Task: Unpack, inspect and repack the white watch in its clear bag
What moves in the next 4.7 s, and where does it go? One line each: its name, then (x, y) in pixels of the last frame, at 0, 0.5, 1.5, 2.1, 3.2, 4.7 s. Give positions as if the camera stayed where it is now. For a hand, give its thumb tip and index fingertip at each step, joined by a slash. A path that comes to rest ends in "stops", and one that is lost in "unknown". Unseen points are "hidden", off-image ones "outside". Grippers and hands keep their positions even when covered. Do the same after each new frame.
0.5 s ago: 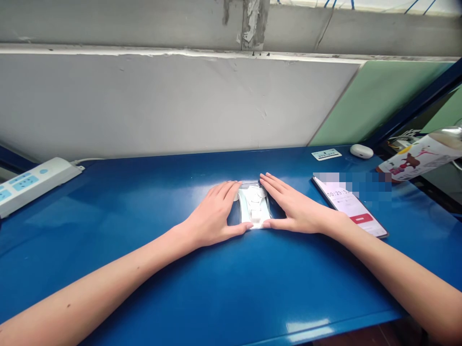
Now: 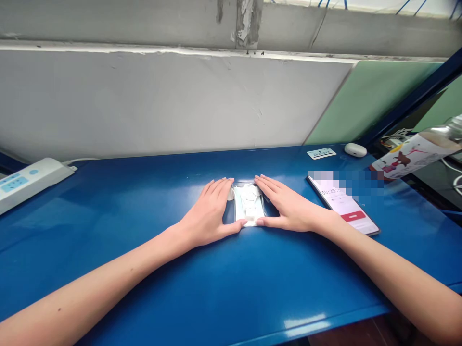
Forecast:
left hand: (243, 221)/(236, 182) (230, 200)/(239, 190) (239, 219)/(236, 189) (239, 221)/(235, 188) (233, 210)/(230, 170) (240, 217)/(233, 186)
right hand: (258, 226)/(254, 182) (260, 205)/(257, 191) (264, 214)/(257, 185) (264, 209)/(257, 185) (266, 192)/(259, 179) (263, 213)/(257, 182)

